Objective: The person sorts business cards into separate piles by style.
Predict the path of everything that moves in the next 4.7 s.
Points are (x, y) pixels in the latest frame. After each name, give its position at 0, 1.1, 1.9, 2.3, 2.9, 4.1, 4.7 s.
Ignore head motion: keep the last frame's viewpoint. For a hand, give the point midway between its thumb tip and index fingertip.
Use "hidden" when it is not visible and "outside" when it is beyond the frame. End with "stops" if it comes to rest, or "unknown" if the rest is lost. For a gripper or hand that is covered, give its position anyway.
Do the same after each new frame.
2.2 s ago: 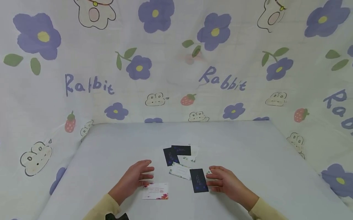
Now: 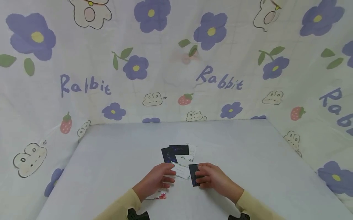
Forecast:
dark navy business card: (195, 175) (197, 175) (197, 175) (187, 174) (191, 183) (182, 187) (181, 189)
left hand: (176, 160) (191, 172) (184, 163) (174, 157) (178, 166) (170, 171) (170, 172)
right hand: (199, 162) (192, 149) (201, 152) (200, 155) (206, 162) (197, 166) (196, 167)

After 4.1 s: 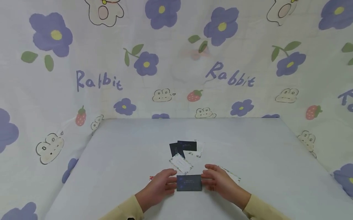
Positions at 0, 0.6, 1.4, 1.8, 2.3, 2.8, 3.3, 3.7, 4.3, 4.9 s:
dark navy business card: (176, 150) (176, 150) (176, 150) (176, 150) (176, 150) (176, 150) (178, 152) (173, 157) (171, 159) (170, 160)
white card with green leaf border: (181, 163) (181, 163) (181, 163) (181, 163) (181, 163) (181, 163) (184, 160) (195, 157) stops
left hand: (177, 166) (177, 167) (156, 155) (156, 152) (158, 148) (171, 135) (182, 136) (174, 140) (170, 138) (163, 143)
right hand: (205, 163) (204, 164) (214, 162) (214, 161) (212, 156) (195, 148) (190, 151) (199, 147) (189, 148) (187, 147)

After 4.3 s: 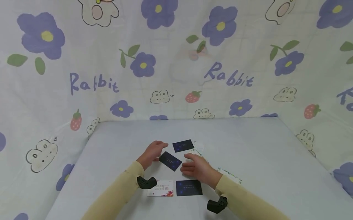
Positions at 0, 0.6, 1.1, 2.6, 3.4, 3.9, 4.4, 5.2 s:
dark navy business card: (170, 161) (169, 163) (169, 166) (189, 186) stops
left hand: (169, 140) (162, 145) (159, 149) (176, 167) (177, 168) (171, 164) (153, 158) (152, 156)
right hand: (188, 150) (186, 149) (186, 149) (204, 166) (205, 167) (207, 166) (215, 162) (214, 159)

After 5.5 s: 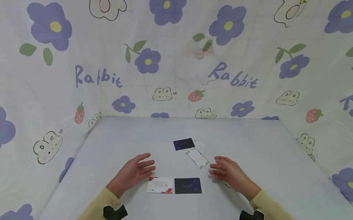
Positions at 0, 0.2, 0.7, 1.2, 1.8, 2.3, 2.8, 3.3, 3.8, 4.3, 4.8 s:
dark navy business card: (184, 144) (184, 144) (184, 144) (183, 143) (183, 144) (183, 153) (189, 173) (190, 185) stops
left hand: (154, 150) (158, 143) (172, 135) (173, 134) (172, 134) (169, 141) (173, 159) (175, 168) stops
right hand: (214, 154) (211, 144) (199, 131) (195, 131) (197, 131) (200, 139) (205, 156) (206, 166) (205, 167) stops

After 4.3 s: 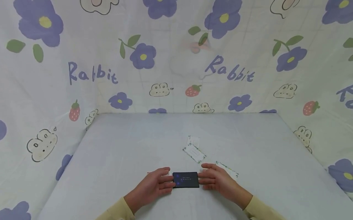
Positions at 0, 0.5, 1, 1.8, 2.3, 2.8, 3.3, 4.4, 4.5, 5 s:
white card with green leaf border: (227, 170) (227, 170) (227, 170) (227, 170) (227, 170) (227, 170) (234, 172) (218, 179) stops
left hand: (172, 164) (172, 164) (161, 157) (155, 155) (179, 151) (211, 150) (214, 152) (203, 164) stops
right hand: (203, 163) (203, 163) (210, 160) (219, 157) (226, 158) (251, 167) (247, 165) (235, 162) stops

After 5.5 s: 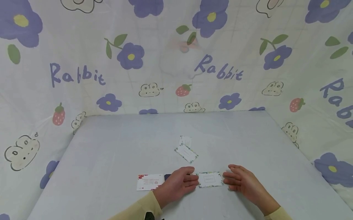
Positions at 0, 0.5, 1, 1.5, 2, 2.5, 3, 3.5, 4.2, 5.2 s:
left hand: (194, 164) (161, 151) (136, 150) (129, 152) (128, 153) (130, 154) (134, 146) (169, 132) (181, 136) (178, 143)
right hand: (227, 161) (232, 159) (228, 145) (225, 148) (226, 149) (226, 149) (223, 146) (210, 142) (205, 146) (205, 145)

